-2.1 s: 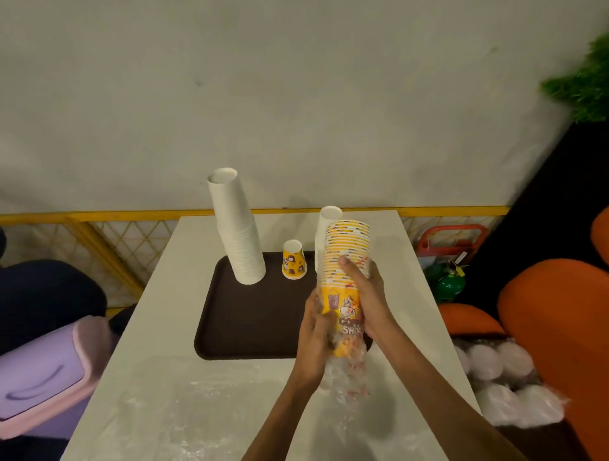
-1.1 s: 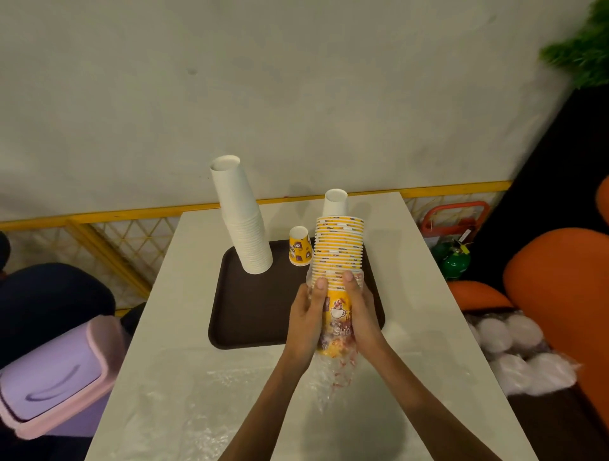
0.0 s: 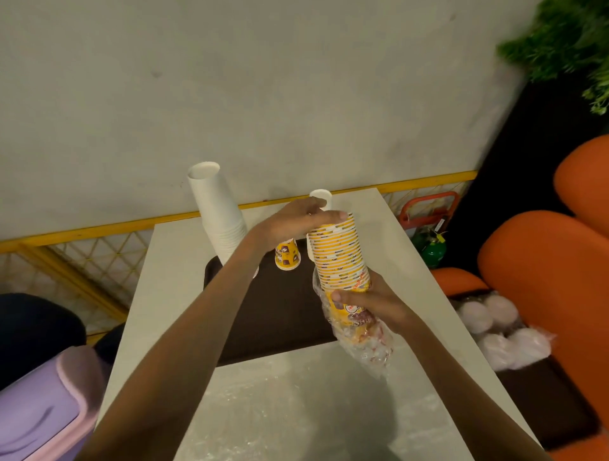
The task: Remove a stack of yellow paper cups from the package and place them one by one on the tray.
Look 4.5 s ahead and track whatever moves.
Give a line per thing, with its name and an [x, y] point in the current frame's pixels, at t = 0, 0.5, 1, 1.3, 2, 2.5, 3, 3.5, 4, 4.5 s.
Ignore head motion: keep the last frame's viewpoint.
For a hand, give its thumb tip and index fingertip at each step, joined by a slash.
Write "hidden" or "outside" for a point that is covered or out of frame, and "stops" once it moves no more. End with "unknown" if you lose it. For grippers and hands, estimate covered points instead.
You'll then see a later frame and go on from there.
stack of yellow paper cups in plastic sleeve: [344, 278] [342, 280] [353, 284] [357, 275] [343, 258] [336, 268] [332, 271] [330, 276] [337, 287] [344, 280]
yellow paper cup: hidden hidden [338, 203] [329, 196] [285, 202] [286, 234] stops
yellow paper cup: hidden hidden hidden hidden hidden hidden hidden hidden [319, 231] [309, 225]
left hand: [353, 214]/[333, 208] [347, 231]/[333, 229] [339, 181]/[326, 182] [323, 215]/[310, 206] [294, 233]/[270, 219] [299, 264]/[291, 265] [333, 230]/[330, 221] [329, 240]/[324, 231] [332, 218]/[322, 220] [306, 233]/[305, 235]
right hand: [329, 292]/[333, 266] [328, 301]/[333, 268] [338, 291]/[343, 269] [346, 277]/[345, 260] [328, 263]/[334, 249] [323, 274]/[328, 255] [320, 288]/[325, 261] [318, 295]/[323, 266] [322, 297]/[328, 272] [334, 278]/[332, 267]

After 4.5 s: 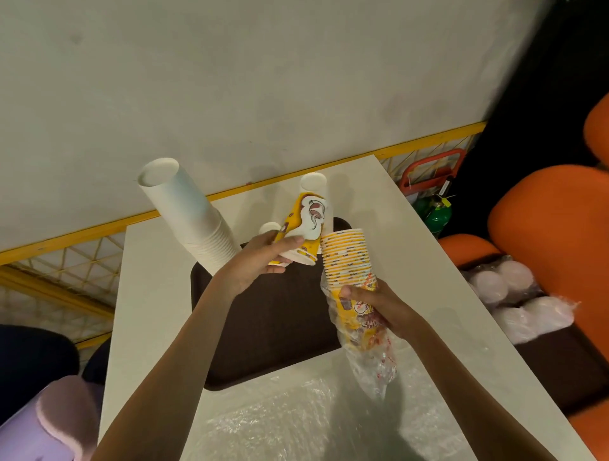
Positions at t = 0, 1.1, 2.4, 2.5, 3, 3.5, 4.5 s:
stack of yellow paper cups in plastic sleeve: [353, 289] [341, 281] [337, 309] [336, 314] [342, 315] [350, 300] [334, 287]
yellow paper cup: [304, 228] [269, 239] [269, 239] [269, 239] [269, 239] [269, 239] hidden
yellow paper cup: hidden hidden hidden [311, 276] [312, 261] [295, 243] [272, 235]
left hand: [301, 238]/[300, 237] [290, 263]/[255, 252] [331, 267]/[323, 256] [331, 261]/[322, 255] [323, 230]/[314, 236] [296, 254]/[297, 249] [286, 251]/[252, 234]
right hand: [341, 290]/[337, 273] [330, 281]/[326, 265] [319, 334]/[319, 300] [325, 344]/[319, 302] [333, 328]/[327, 302] [332, 297]/[333, 281] [324, 284]/[319, 271]

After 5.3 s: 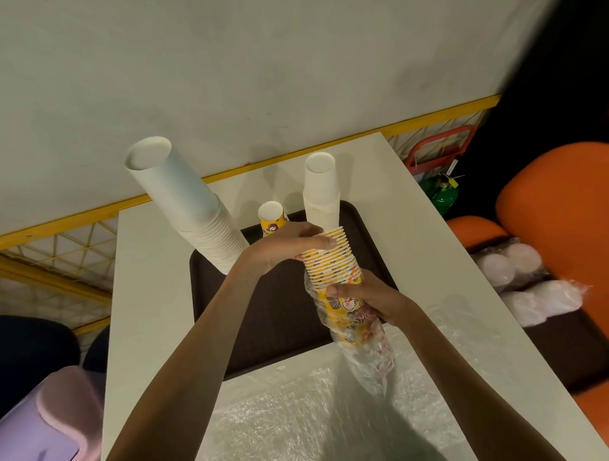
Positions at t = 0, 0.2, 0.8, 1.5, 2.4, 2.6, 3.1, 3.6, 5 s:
stack of yellow paper cups in plastic sleeve: [341, 288] [337, 291] [341, 302] [359, 283] [348, 280] [347, 284] [344, 300] [342, 316] [361, 291]
yellow paper cup: hidden hidden [317, 259] [308, 222] [275, 218] stops
left hand: [334, 242]/[331, 234] [329, 252]/[327, 240] [330, 257]/[321, 247] [309, 231]/[297, 217] [292, 237]/[254, 222] [298, 255]/[293, 261] [336, 256]/[335, 244] [338, 279]/[328, 262] [303, 254]/[306, 244]
right hand: [321, 288]/[320, 267] [319, 298]/[318, 274] [327, 310]/[321, 286] [370, 282]/[343, 263] [335, 270]/[334, 259] [334, 275]/[332, 264] [332, 307]/[317, 278] [341, 332]/[318, 299] [346, 276]/[342, 266]

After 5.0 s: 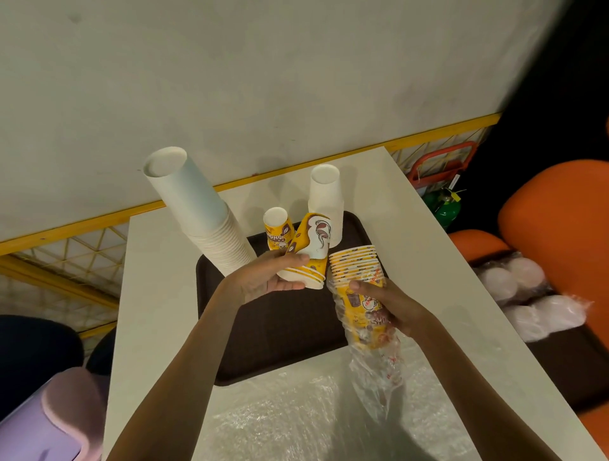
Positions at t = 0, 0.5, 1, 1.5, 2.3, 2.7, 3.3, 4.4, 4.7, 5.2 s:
stack of yellow paper cups in plastic sleeve: [363, 298] [351, 295] [348, 294] [344, 303] [347, 324] [353, 331] [363, 307] [349, 301] [346, 313] [350, 330]
yellow paper cup: [308, 250] [259, 177] [277, 223] [278, 227] [278, 227] [278, 227] [278, 227] hidden hidden hidden
yellow paper cup: hidden hidden hidden hidden hidden [320, 281] [309, 254] [279, 225] stops
left hand: [306, 260]/[310, 251] [281, 191]/[254, 184] [296, 236]/[259, 220] [317, 239]/[324, 249] [338, 282]/[330, 277] [328, 270]/[325, 269] [312, 274]/[311, 261] [295, 257]/[276, 251] [324, 256]/[324, 262] [341, 298]/[336, 284]
right hand: [348, 283]/[345, 273] [336, 281]/[333, 271] [335, 281]/[329, 270] [330, 293]/[324, 280] [337, 333]/[319, 304] [329, 331]/[319, 305] [340, 289]/[339, 278] [335, 288]/[330, 278] [324, 302]/[322, 289] [344, 334]/[323, 310]

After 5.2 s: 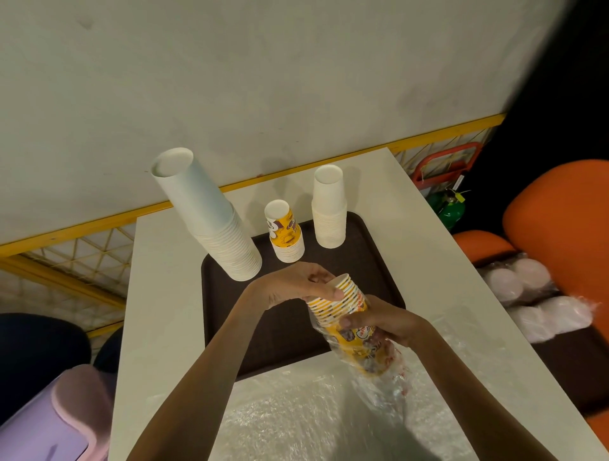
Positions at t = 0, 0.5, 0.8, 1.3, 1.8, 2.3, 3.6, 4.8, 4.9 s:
stack of yellow paper cups in plastic sleeve: [353, 328] [359, 335] [363, 338] [372, 309] [362, 299] [359, 299] [350, 323] [370, 306] [368, 304]
yellow paper cup: hidden hidden [326, 286] [318, 261] [269, 184] [281, 215] [283, 224] stops
left hand: [344, 296]/[339, 283] [342, 301]/[334, 291] [332, 270]/[327, 267] [311, 273]/[309, 256] [293, 204]/[262, 188] [293, 228]/[258, 210] [342, 291]/[341, 277] [307, 248]/[307, 241] [314, 265]/[309, 254]
right hand: [347, 331]/[326, 309] [350, 338]/[329, 316] [351, 335]/[330, 313] [360, 297]/[347, 284] [348, 281]/[344, 274] [345, 281]/[342, 275] [344, 322]/[324, 304] [357, 283]/[346, 282] [359, 282]/[348, 282]

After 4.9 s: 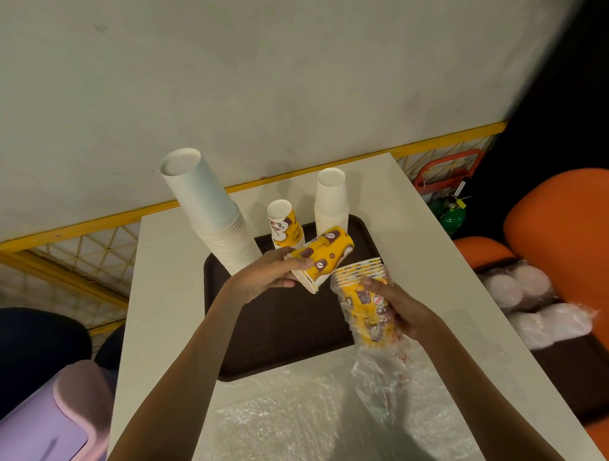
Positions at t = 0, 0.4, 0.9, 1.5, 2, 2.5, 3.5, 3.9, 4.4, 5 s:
stack of yellow paper cups in plastic sleeve: [368, 304] [359, 302] [357, 295] [347, 284] [350, 295] [350, 317] [351, 307] [355, 295] [350, 277] [349, 278]
yellow paper cup: [321, 258] [293, 220] [274, 200] [282, 219] [282, 219] [282, 219] [282, 219] [282, 219] hidden hidden
yellow paper cup: hidden hidden hidden hidden hidden hidden [308, 258] [314, 253] [289, 223] [282, 217]
left hand: [316, 265]/[310, 255] [311, 237]/[298, 220] [295, 214]/[260, 195] [297, 272]/[299, 264] [300, 258]/[304, 251] [346, 270]/[345, 256] [312, 233]/[308, 231] [293, 232]/[298, 234] [306, 241]/[289, 221] [293, 231]/[256, 215]
right hand: [360, 283]/[349, 283] [350, 281]/[342, 281] [349, 276]/[340, 273] [338, 264]/[333, 257] [338, 297]/[329, 276] [331, 315]/[326, 291] [340, 294]/[335, 287] [345, 282]/[337, 278] [342, 261]/[335, 259] [340, 264]/[334, 261]

